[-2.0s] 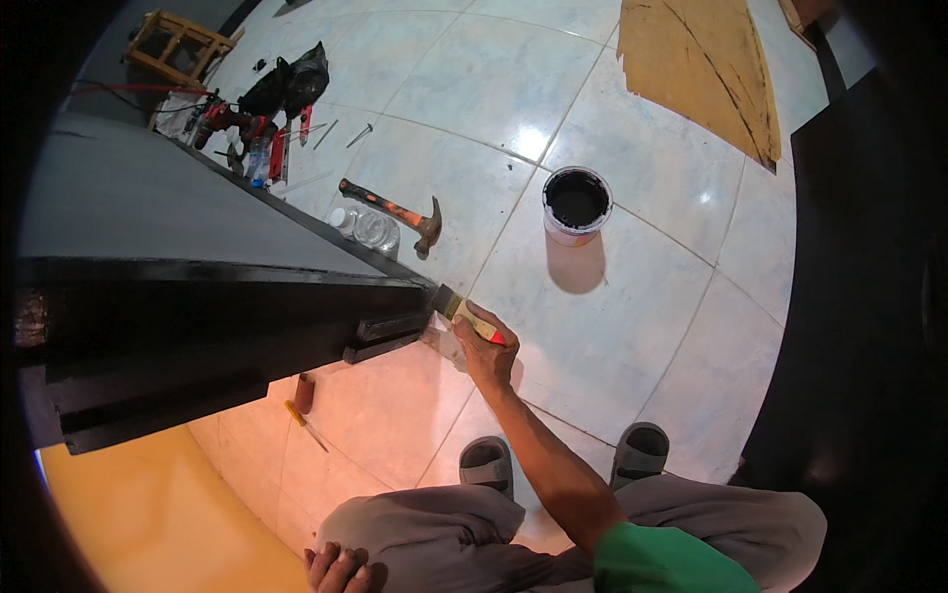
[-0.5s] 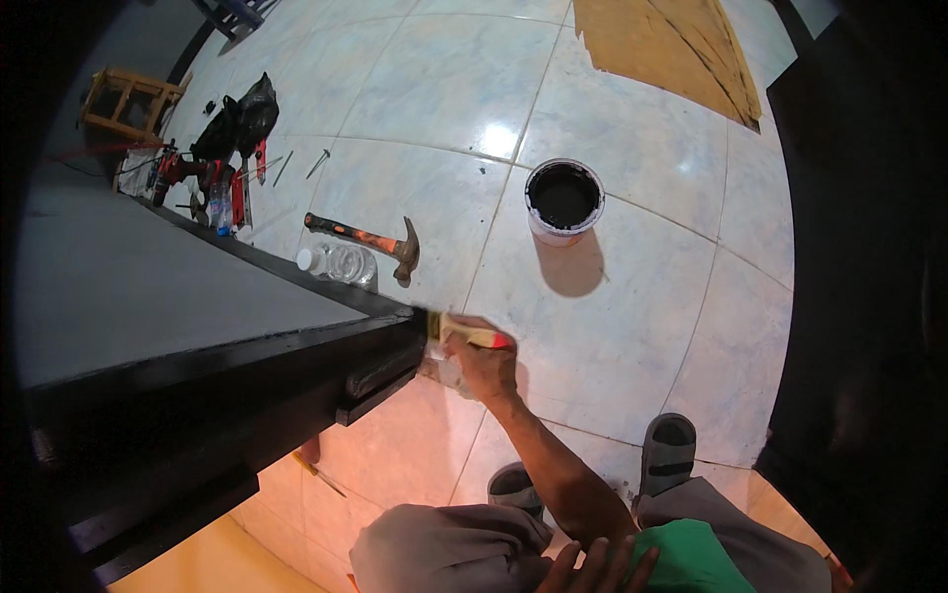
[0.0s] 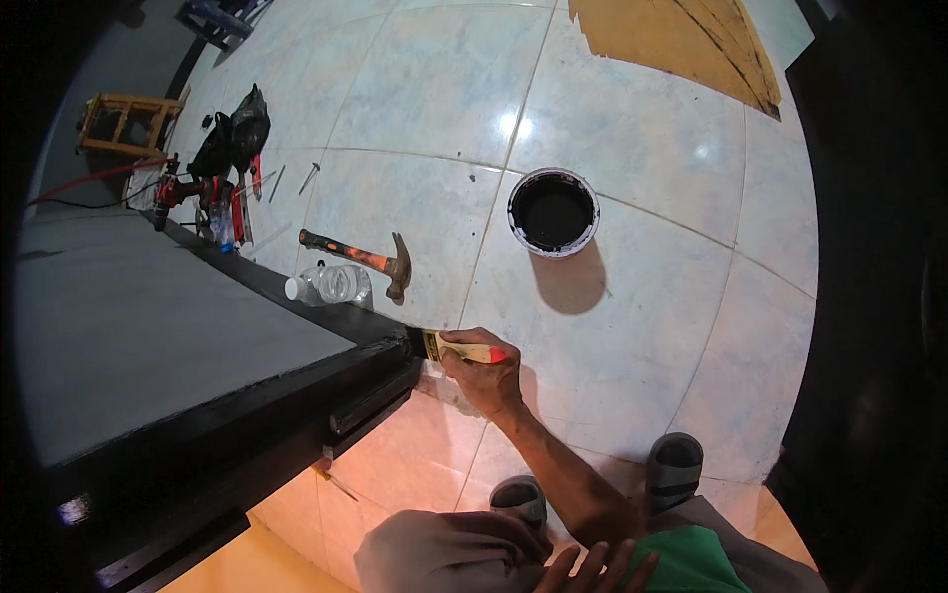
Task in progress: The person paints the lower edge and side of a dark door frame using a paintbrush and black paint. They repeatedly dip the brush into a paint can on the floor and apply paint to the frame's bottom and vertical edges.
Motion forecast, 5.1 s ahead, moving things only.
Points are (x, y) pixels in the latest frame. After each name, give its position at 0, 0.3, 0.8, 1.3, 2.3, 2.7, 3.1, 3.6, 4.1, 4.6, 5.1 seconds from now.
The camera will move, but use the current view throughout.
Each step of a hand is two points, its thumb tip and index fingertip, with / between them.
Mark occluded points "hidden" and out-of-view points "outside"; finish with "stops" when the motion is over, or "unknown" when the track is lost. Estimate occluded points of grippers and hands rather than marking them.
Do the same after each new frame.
wooden paintbrush with red tip: (458, 348) (456, 354) (617, 200) (598, 191) (632, 291) (508, 369) (478, 360) (457, 360) (461, 359) (454, 358) (460, 353)
left hand: outside/(647, 557) outside/(648, 558) outside outside outside outside outside outside stops
right hand: (442, 351)/(441, 339) (435, 352)/(433, 344) (594, 207)/(610, 198) (583, 194)/(591, 185) (625, 309)/(631, 285) (512, 382)/(512, 362) (462, 364)/(469, 345) (448, 363)/(450, 346) (448, 362)/(448, 345) (441, 356)/(442, 343) (436, 360)/(438, 348)

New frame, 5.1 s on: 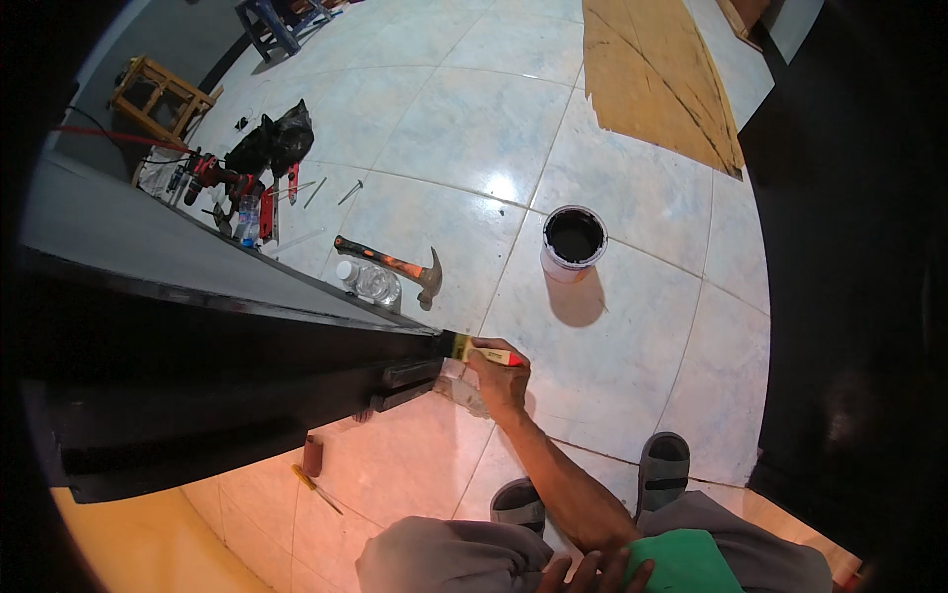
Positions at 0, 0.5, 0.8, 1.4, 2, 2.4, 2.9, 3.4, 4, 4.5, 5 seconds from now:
wooden paintbrush with red tip: (480, 351) (486, 353) (449, 345) (474, 354) (444, 355) (467, 354) (466, 347) (480, 349) (462, 347) (470, 362) (456, 352)
left hand: outside/(643, 564) outside/(640, 577) outside/(641, 580) outside/(641, 576) outside/(639, 572) outside/(639, 573) outside/(644, 574) outside/(633, 575) outside/(601, 577) outside/(599, 555) (612, 588)/(603, 538)
right hand: (459, 355)/(460, 348) (471, 353)/(469, 347) (439, 349)/(437, 333) (465, 354)/(466, 347) (438, 354)/(435, 340) (455, 350)/(455, 341) (450, 345)/(450, 339) (463, 344)/(467, 339) (435, 354)/(436, 338) (454, 371)/(448, 362) (445, 370)/(434, 359)

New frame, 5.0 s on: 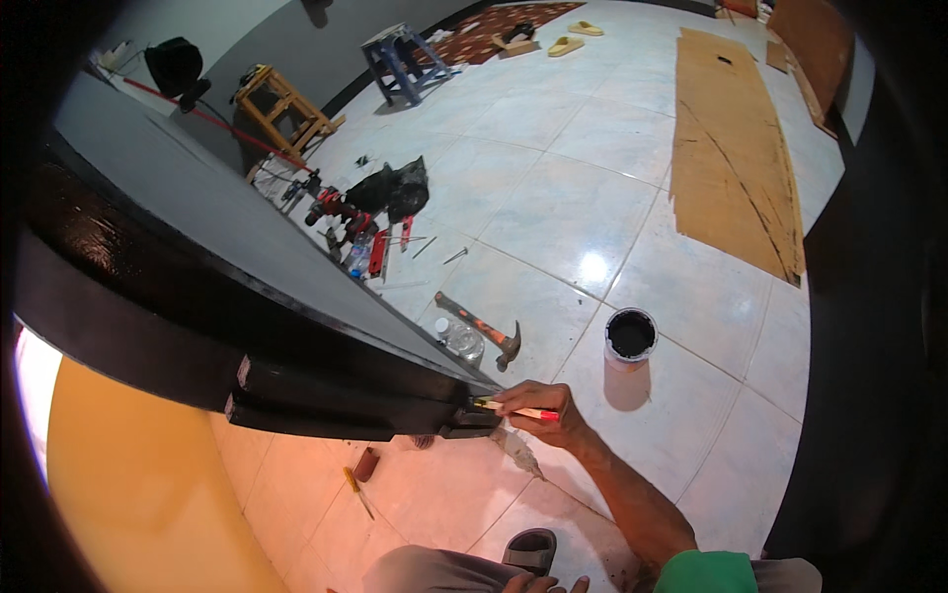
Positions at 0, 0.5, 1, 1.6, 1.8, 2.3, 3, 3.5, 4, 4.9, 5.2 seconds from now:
wooden paintbrush with red tip: (510, 411) (441, 381) (653, 316) (635, 323) (641, 364) (660, 377) (544, 166) hidden hidden hidden (106, 411)
left hand: outside/(581, 579) outside/(540, 577) outside/(614, 589) outside outside outside outside/(567, 568) (469, 558)/(459, 521) (404, 527)/(397, 505) (382, 516)/(349, 510) (381, 506)/(359, 501)
right hand: (499, 422)/(492, 412) (445, 395)/(434, 388) (643, 319)/(647, 312) (635, 329)/(634, 319) (645, 365)/(635, 357) (658, 379)/(653, 367) (554, 206)/(575, 121) unknown

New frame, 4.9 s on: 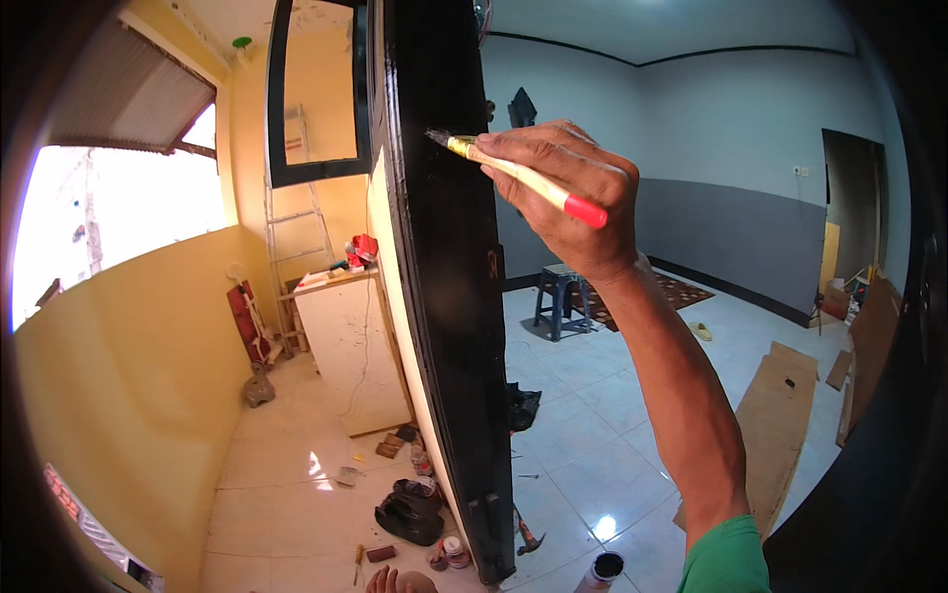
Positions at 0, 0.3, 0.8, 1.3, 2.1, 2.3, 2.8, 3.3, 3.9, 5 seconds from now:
wooden paintbrush with red tip: (508, 168) (502, 497) (457, 232) (488, 413) (517, 492) (546, 353) (508, 520) (482, 476) (626, 552) (632, 576)
left hand: (412, 584)/(392, 570) (411, 580)/(398, 569) (394, 583)/(382, 573) (386, 584)/(374, 574) (384, 589)/(377, 579) (387, 589)/(380, 579) (394, 589)/(388, 576) outside outside outside
right hand: (488, 202)/(480, 182) (498, 487)/(484, 483) (442, 234)/(431, 224) (482, 419)/(466, 415) (508, 489)/(500, 487) (518, 369)/(522, 351) (503, 516)/(496, 509) (479, 476)/(464, 464) (621, 548)/(627, 546) (629, 573)/(635, 578)

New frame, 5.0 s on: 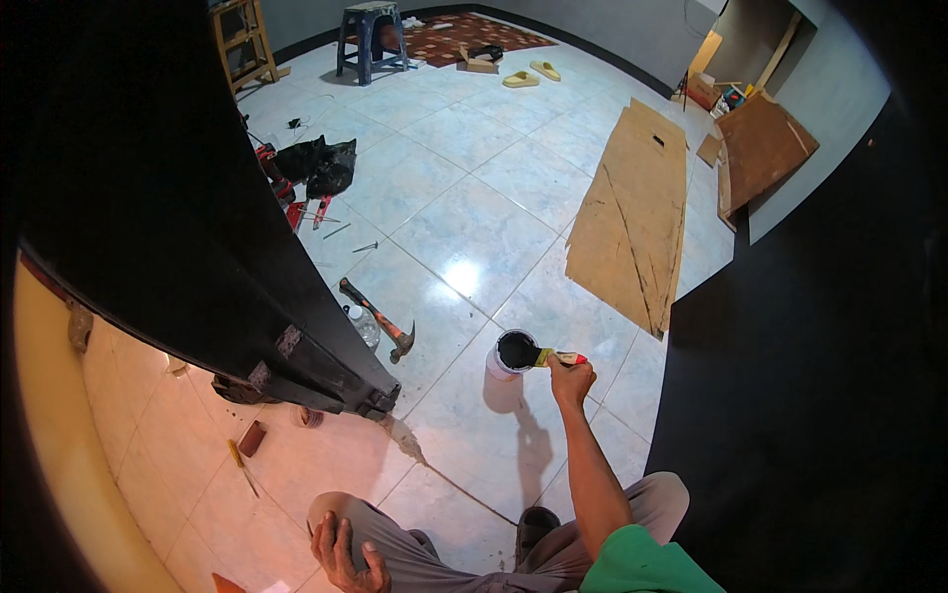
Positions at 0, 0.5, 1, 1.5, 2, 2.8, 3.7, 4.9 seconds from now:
wooden paintbrush with red tip: (555, 357) (575, 364) (518, 345) (307, 344) (376, 305) (364, 398) (374, 396) (287, 474)
left hand: (366, 546)/(343, 524) (368, 544)/(346, 522) (361, 566)/(340, 548) (338, 562)/(320, 545) (325, 565)/(311, 546) (324, 563)/(312, 545) (325, 563)/(315, 546) (329, 568)/(316, 553)
right hand: (552, 354)/(559, 359) (585, 360)/(583, 360) (554, 338)/(533, 307) (301, 378)/(286, 338) (327, 351)/(316, 312) (358, 388)/(337, 385) (356, 405)/(336, 397) (307, 476)/(278, 477)

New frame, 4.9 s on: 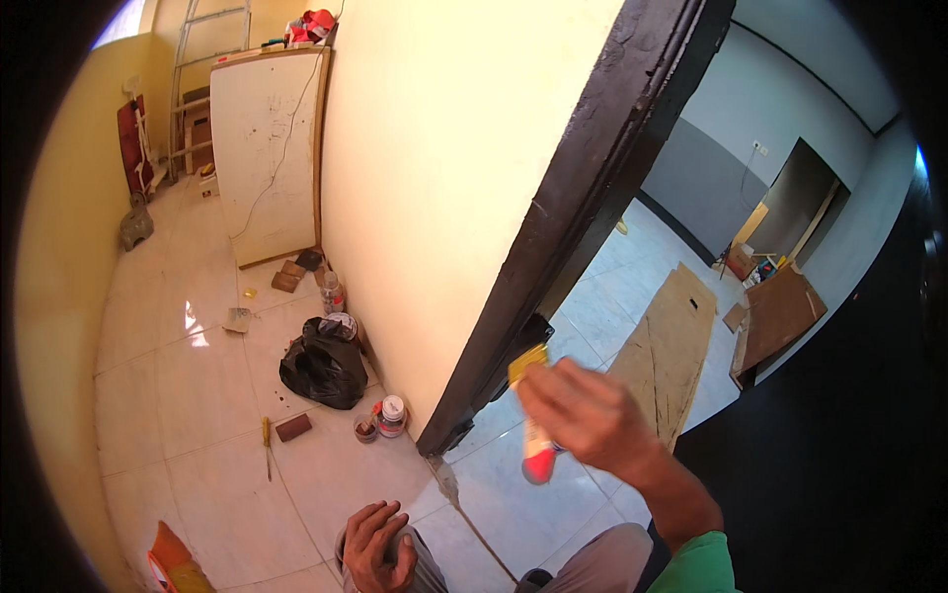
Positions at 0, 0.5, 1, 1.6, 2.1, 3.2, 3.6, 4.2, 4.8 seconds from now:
wooden paintbrush with red tip: (533, 397) (562, 389) (484, 449) (639, 365) (537, 410) (603, 337) (582, 365) (558, 393) (557, 393)
left hand: (408, 540)/(407, 520) (407, 544)/(405, 524) (411, 548)/(409, 528) (415, 547)/(415, 528) (419, 541)/(421, 523) (429, 531)/(428, 516) (429, 527)/(430, 510) (433, 519)/(433, 503) (427, 504)/(426, 488)
right hand: (542, 403)/(532, 395) (559, 395)/(546, 378) (491, 453)/(483, 446) (610, 367)/(628, 363) (531, 399)/(547, 398) (591, 337)/(603, 333) (578, 364)/(578, 357) (551, 387)/(555, 378) (548, 400)/(564, 385)

